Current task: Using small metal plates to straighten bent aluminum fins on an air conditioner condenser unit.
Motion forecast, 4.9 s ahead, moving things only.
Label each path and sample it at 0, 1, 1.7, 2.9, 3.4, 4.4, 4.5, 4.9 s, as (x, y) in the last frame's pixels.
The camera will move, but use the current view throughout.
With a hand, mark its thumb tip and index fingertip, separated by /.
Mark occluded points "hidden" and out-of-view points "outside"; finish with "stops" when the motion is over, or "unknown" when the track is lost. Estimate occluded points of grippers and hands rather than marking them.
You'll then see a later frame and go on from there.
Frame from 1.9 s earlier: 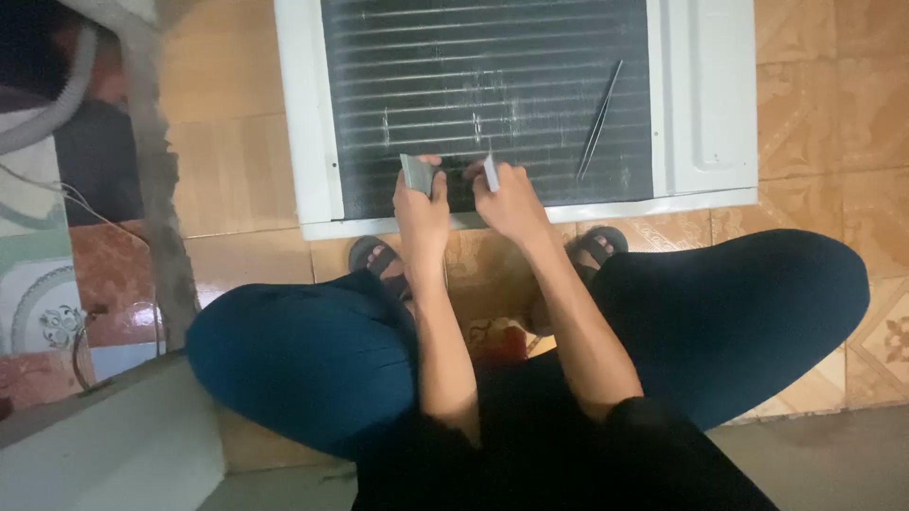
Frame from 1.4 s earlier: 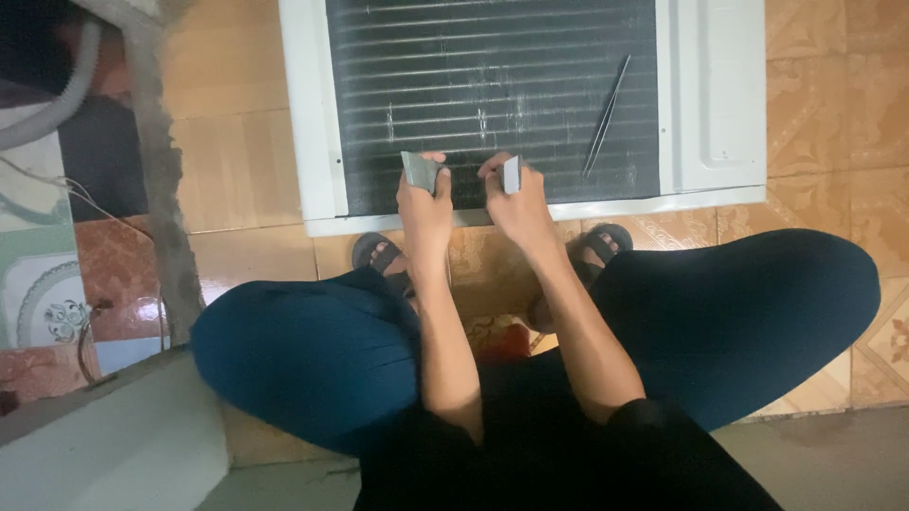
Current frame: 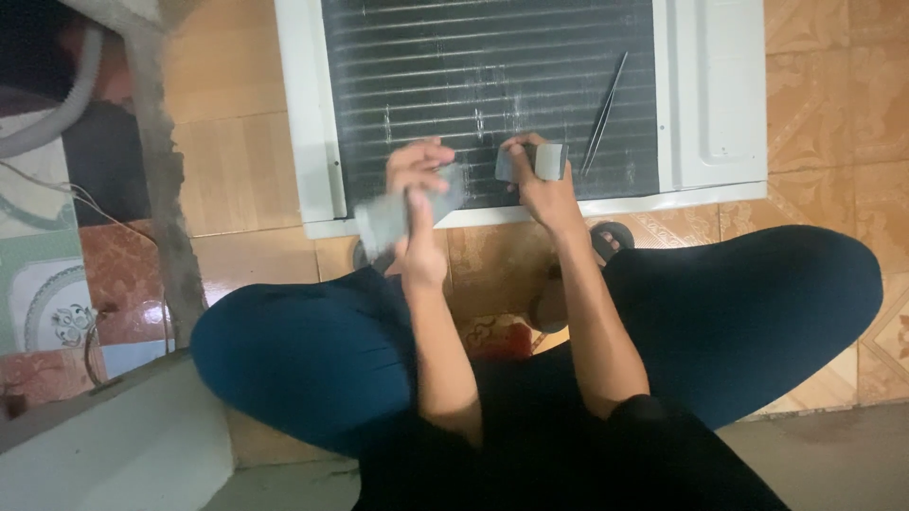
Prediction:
gray-green metal plate: (405, 213) (366, 208) (424, 157) (425, 160) (423, 156) (439, 155) stops
left hand: (415, 193)/(449, 189) (365, 195)/(388, 170) (446, 150)/(435, 139) (446, 148)/(449, 143) (441, 140)/(449, 135) (462, 166)/(463, 146) (467, 167)/(469, 148) (467, 171)/(472, 150)
right hand: (516, 146)/(502, 147) (513, 152)/(519, 140) (516, 138)/(509, 134) (521, 129)/(512, 142) (518, 131)/(508, 143) (521, 153)/(504, 152) (521, 156)/(505, 156) (516, 165)/(502, 166)

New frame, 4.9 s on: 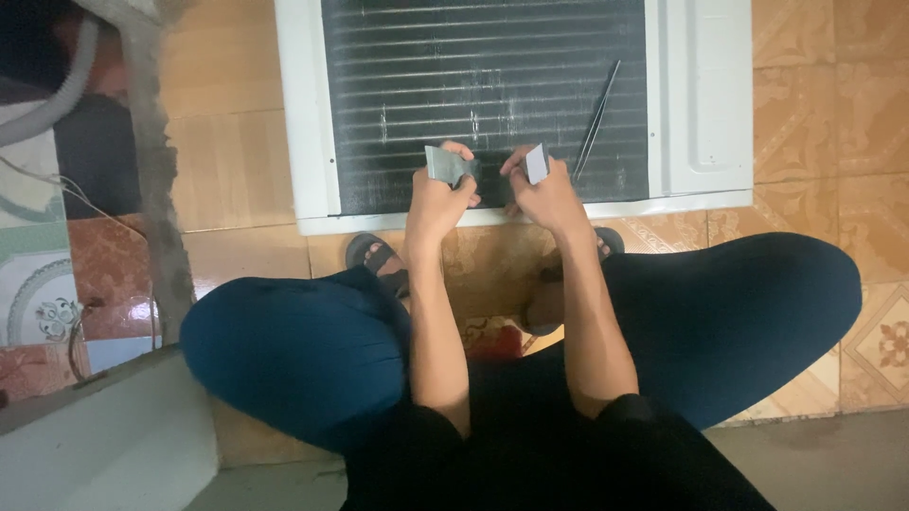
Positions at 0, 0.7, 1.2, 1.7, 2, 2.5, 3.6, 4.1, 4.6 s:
gray-green metal plate: (447, 165) (453, 160) (454, 155) (461, 165) (460, 165) (460, 165) (436, 101) (434, 110) (432, 109)
gray metal plate with pale bent end: (534, 166) (523, 160) (529, 156) (532, 164) (533, 162) (535, 162) (552, 111) (516, 112) (509, 109)
left hand: (468, 180)/(473, 160) (471, 177)/(476, 164) (472, 168)/(474, 158) (479, 181)/(478, 163) (478, 181)/(478, 163) (476, 183)/(478, 163) (452, 130)/(458, 102) (449, 128)/(455, 112) (452, 129)/(456, 112)
right hand: (516, 176)/(501, 176) (513, 168)/(499, 168) (516, 164)/(500, 166) (517, 155)/(504, 153) (518, 154)/(504, 152) (518, 154)/(505, 152) (525, 112)/(515, 106) (495, 109)/(480, 110) (491, 110)/(474, 112)

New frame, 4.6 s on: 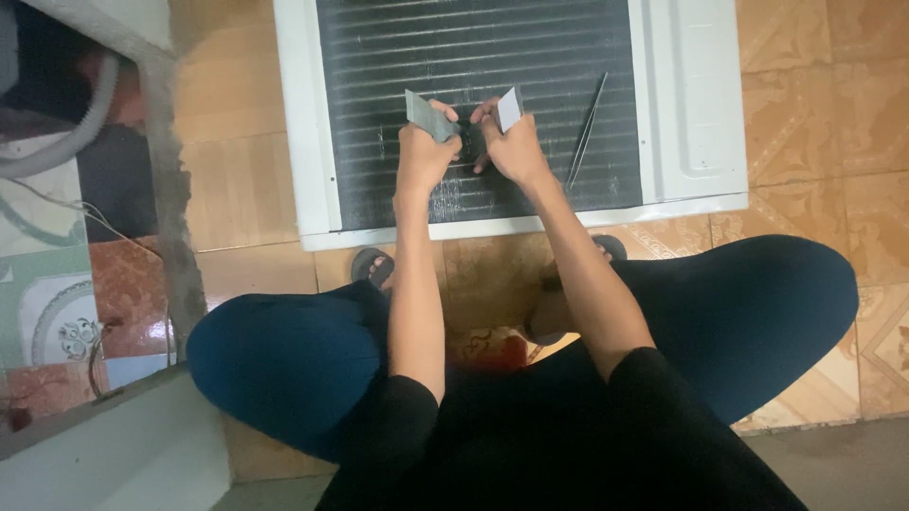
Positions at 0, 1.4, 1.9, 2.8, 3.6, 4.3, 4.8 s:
gray-green metal plate: (432, 116) (432, 117) (430, 117) (429, 116) (429, 114) (435, 80) (418, 48)
gray metal plate with pale bent end: (506, 114) (521, 119) (515, 119) (521, 116) (537, 107) (513, 105) (510, 100)
left hand: (451, 135)/(454, 119) (451, 139)/(454, 119) (452, 145)/(453, 118) (452, 144)/(452, 118) (451, 142)/(451, 115) (449, 107)/(452, 83) (434, 78)/(437, 59)
right hand: (488, 115)/(472, 118) (509, 110)/(497, 108) (501, 113)/(490, 106) (508, 110)/(500, 102) (522, 100)/(516, 91) (496, 107)/(485, 105) (494, 101)/(484, 103)

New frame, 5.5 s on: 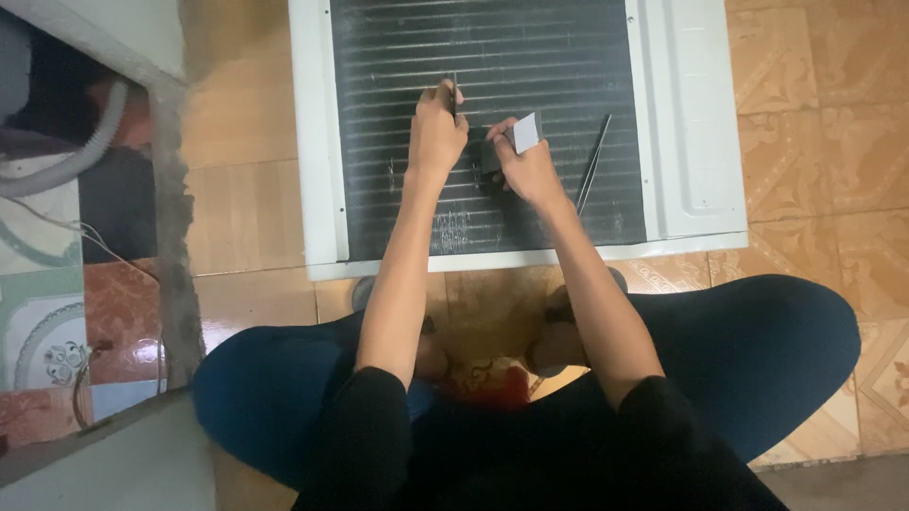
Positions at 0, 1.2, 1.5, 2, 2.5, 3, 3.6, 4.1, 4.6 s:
gray-green metal plate: (453, 98) (340, 51) (344, 48) (341, 44) (348, 55) (392, 39) (405, 63) stops
gray metal plate with pale bent end: (518, 139) (515, 110) stops
left hand: (457, 121)/(456, 99) (362, 71)/(365, 64) (357, 71)/(364, 65) (354, 67)/(362, 66) (353, 66)/(362, 60) (408, 60)/(414, 50) (420, 79)/(426, 70) stops
right hand: (500, 139)/(490, 138) (498, 111)/(488, 110) (496, 111)/(486, 111) stops

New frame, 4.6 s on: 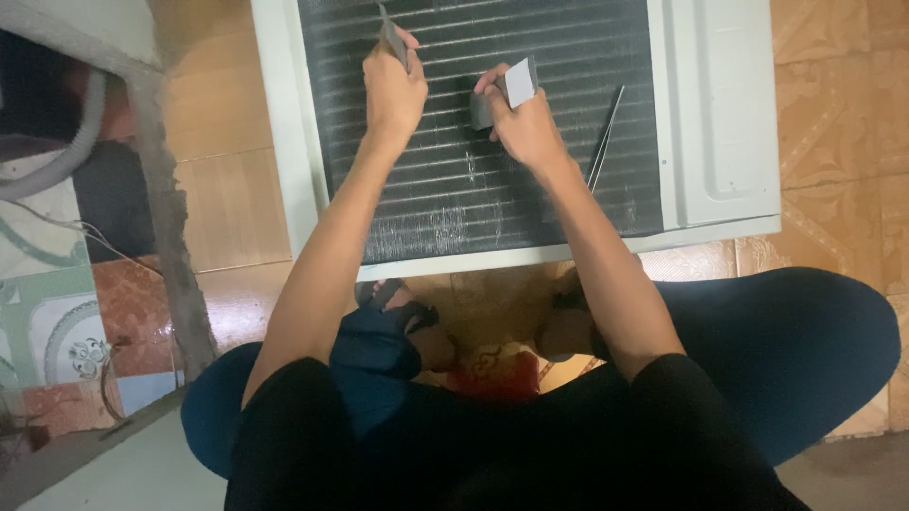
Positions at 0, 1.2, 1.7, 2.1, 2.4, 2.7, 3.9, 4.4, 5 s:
gray-green metal plate: (395, 40) (395, 30) (389, 31) (391, 38) (393, 40) (397, 40) (377, 42) (384, 45) (382, 12)
left hand: (410, 54)/(415, 45) (411, 49)/(417, 37) (406, 48)/(412, 39) (407, 52)/(414, 41) (409, 53)/(414, 39) (406, 46)/(414, 36) (398, 53)/(403, 39) (404, 57)/(408, 43) (404, 13)/(409, 2)

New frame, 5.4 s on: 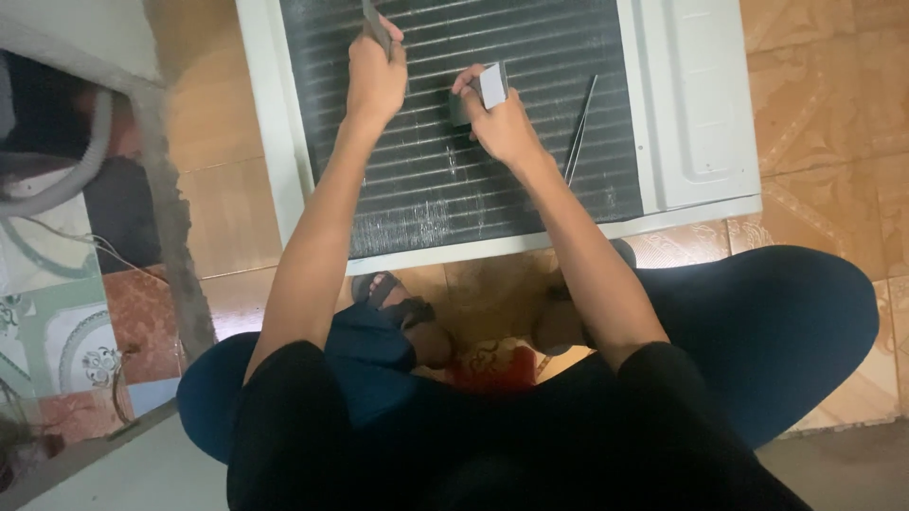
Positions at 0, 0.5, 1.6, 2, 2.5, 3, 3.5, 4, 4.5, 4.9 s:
gray-green metal plate: (378, 27) (379, 31) (346, 6) (373, 30) (371, 37) (374, 39) (385, 39) (409, 23) (389, 10) (381, 38)
left hand: (393, 45)/(398, 35) (395, 53)/(398, 42) outside (391, 46)/(395, 37) (389, 55)/(394, 44) (392, 52)/(396, 43) (399, 48)/(398, 36) (407, 54)/(394, 19) (403, 34)/(400, 20) (392, 42)/(403, 47)

